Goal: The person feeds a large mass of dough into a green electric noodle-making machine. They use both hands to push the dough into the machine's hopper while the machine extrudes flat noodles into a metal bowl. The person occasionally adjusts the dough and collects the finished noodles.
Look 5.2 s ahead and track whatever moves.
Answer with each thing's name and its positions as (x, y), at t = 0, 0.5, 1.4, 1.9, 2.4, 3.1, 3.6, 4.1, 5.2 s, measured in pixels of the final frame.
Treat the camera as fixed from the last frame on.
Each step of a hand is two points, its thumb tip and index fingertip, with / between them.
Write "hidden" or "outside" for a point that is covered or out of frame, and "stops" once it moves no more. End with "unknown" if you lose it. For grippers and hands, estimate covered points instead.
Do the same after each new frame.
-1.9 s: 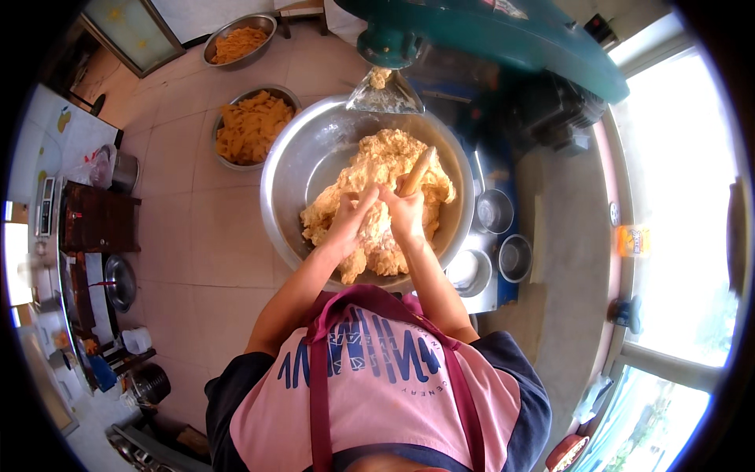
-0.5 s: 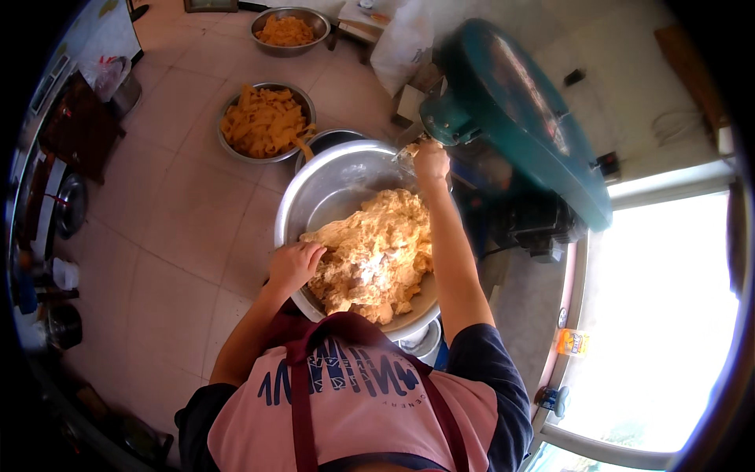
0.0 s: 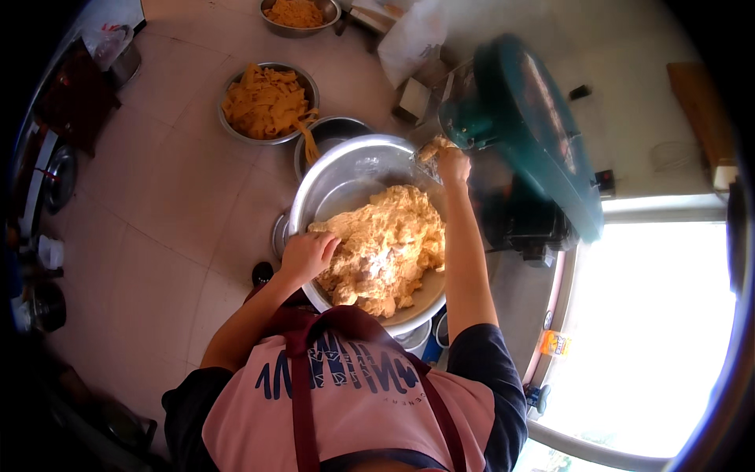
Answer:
small lump of dough: (432, 149) (435, 150) (431, 144) (442, 142) (442, 143) (447, 143) (450, 143) (445, 143) (438, 137)
left hand: (337, 241)/(330, 242) (340, 245)/(332, 247) (340, 251)/(333, 251) (343, 254)/(334, 256) (348, 261)/(338, 257) (348, 257)/(339, 257) (350, 260)/(342, 256) stops

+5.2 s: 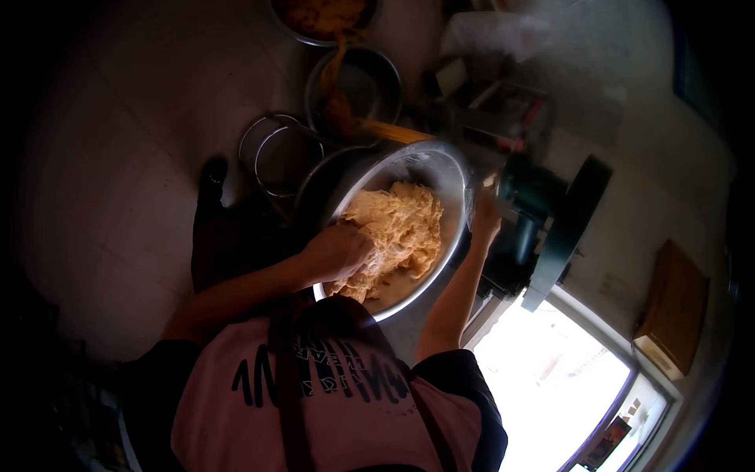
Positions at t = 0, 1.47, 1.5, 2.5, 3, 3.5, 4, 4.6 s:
wooden pusher stick: hidden (491, 211) (489, 211) (370, 227) (78, 150) (133, 58) (261, 16) outside
strand bundle of flat noodles: (341, 117) (341, 117) (341, 117) (341, 117) (341, 117) (341, 117) (370, 81) (353, 97)
left hand: (363, 263)/(360, 251) (373, 262)/(368, 256) (377, 265)/(371, 258) (375, 190)/(387, 193) (76, 93)/(75, 100) (162, 19)/(160, 22) (260, 26)/(257, 26) (278, 6)/(276, 7)
right hand: (486, 193)/(487, 189) (489, 208)/(488, 208) (494, 214)/(493, 214) (368, 245)/(382, 228) (210, 116)/(209, 103) (270, 82)/(279, 75) (324, 96)/(325, 91) (336, 116)/(336, 114)

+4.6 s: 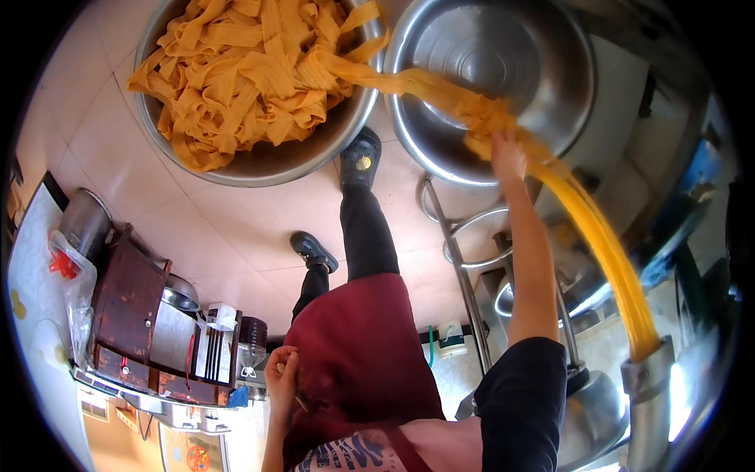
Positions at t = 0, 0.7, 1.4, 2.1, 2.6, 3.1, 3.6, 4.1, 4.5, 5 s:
wooden pusher stick: (296, 396) (306, 420) (325, 422) (323, 425) (329, 457) (518, 450) (547, 413) (551, 410) (548, 415) (618, 433)
strand bundle of flat noodles: (495, 125) (518, 71) (454, 112) (457, 233) stops
small lump of dough: hidden hidden hidden hidden hidden hidden hidden (532, 441) (613, 451) (622, 448)
left hand: (294, 353)/(295, 351) (299, 376)/(302, 373) (316, 381)/(318, 378) (310, 407)/(312, 402) (299, 462)/(309, 454) outside (540, 427)/(549, 428) (532, 443)/(540, 439) (603, 433)/(620, 446) (507, 438)/(504, 440)
right hand: (498, 144)/(495, 139) (531, 87)/(537, 84) (409, 161)/(411, 149) (311, 306)/(312, 297) (333, 464)/(331, 451) (508, 452)/(520, 447) (543, 413)/(547, 414) (546, 410)/(551, 411) (543, 416)/(551, 414) (618, 433)/(622, 424)

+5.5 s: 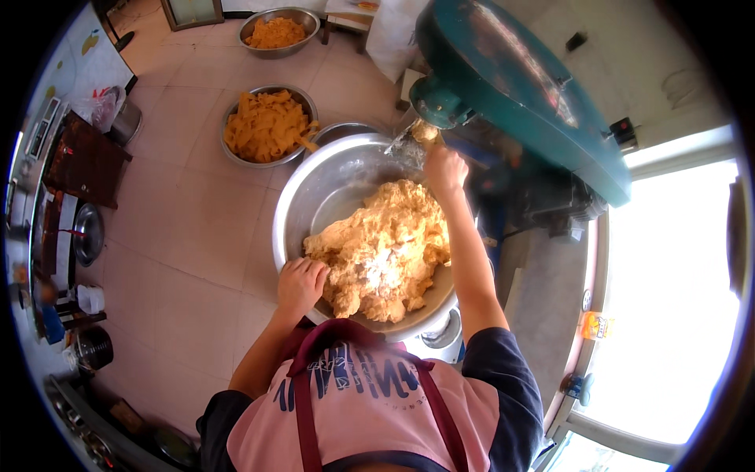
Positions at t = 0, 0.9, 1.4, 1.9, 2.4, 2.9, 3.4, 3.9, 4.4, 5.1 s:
wooden pusher stick: (436, 144) (425, 134) (441, 136) (524, 309) (453, 280) (446, 269) (421, 253) (421, 255) (442, 266) (442, 266)
large mass of yellow dough: (381, 250) (381, 250) (381, 250) (381, 249) (372, 245) (381, 258) (346, 272) (341, 249) (382, 238) (382, 238)
left hand: (326, 271)/(321, 270) (327, 266)/(319, 270) (326, 265)/(319, 268) (426, 257)/(449, 234) (435, 237)/(440, 237) (358, 281)/(372, 274) (298, 319)/(285, 313) (268, 244)/(265, 237) (318, 234)/(294, 219) (360, 302)/(340, 249)
right hand: (433, 151)/(436, 159) (423, 137)/(430, 142) (438, 141)/(449, 149) (504, 281)/(496, 296) (449, 277)/(452, 282) (448, 267)/(449, 277) (435, 260)/(437, 261) (434, 257)/(438, 262) (442, 257)/(447, 268) (442, 258)/(446, 270)

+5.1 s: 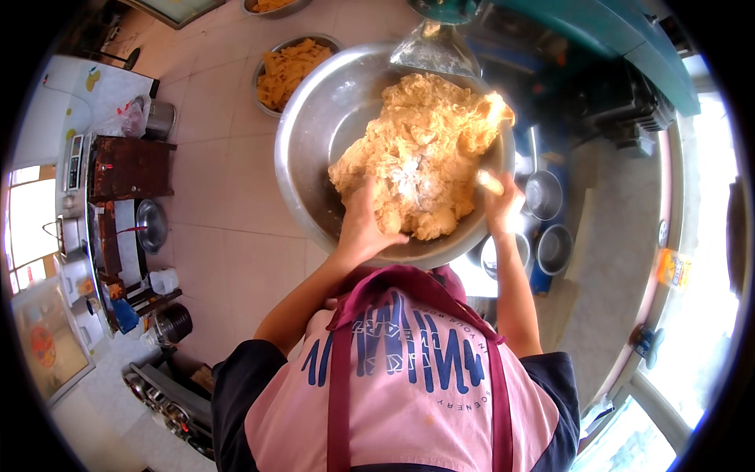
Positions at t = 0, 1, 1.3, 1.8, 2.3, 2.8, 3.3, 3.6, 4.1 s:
wooden pusher stick: (491, 183) (496, 162) (460, 155) (481, 71) (458, 46) (453, 42) (455, 43) (447, 35) (484, 95)
small lump of dough: hidden hidden (418, 146) (461, 65) (432, 35) (434, 30) (442, 33) (435, 30) hidden
small lump of dough: (387, 215) (372, 135) (388, 142) (330, 170) (351, 174) (353, 174) (358, 168) (385, 123) (444, 41)
left hand: (399, 231)/(366, 175) (376, 148)/(381, 114) (397, 142)/(393, 130) (320, 157)/(317, 149) (360, 185)/(340, 154) (361, 179)/(351, 170) (370, 177)/(366, 169) (394, 130)/(369, 113) (467, 95)/(456, 61)
right hand: (489, 173)/(496, 187) (451, 180)/(466, 169) (410, 171)/(439, 171) (440, 76)/(457, 82) (467, 56)/(471, 47) (449, 48)/(455, 50) (452, 47)/(458, 48) (448, 36)/(450, 35) (496, 101)/(501, 91)

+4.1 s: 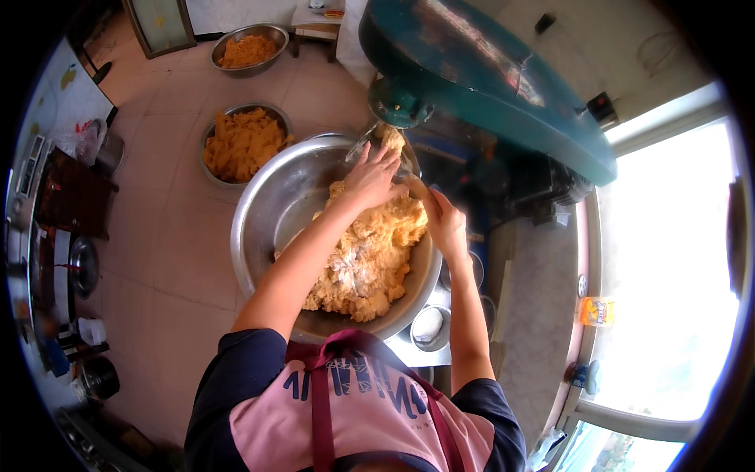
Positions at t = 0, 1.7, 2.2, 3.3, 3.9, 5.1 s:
wooden pusher stick: (420, 192) (400, 141) (393, 131) (390, 143) (407, 139) (396, 134)
left hand: (404, 189)/(398, 158) (274, 251)/(272, 253) (274, 250)/(272, 253) (281, 247)/(277, 249) (275, 247)/(271, 251) (273, 243)/(271, 245)
right hand: (430, 198)/(435, 188) (393, 146)/(398, 145) (388, 133)/(398, 133) (383, 141)/(392, 145) (402, 140)/(410, 139) (396, 140)/(401, 140)

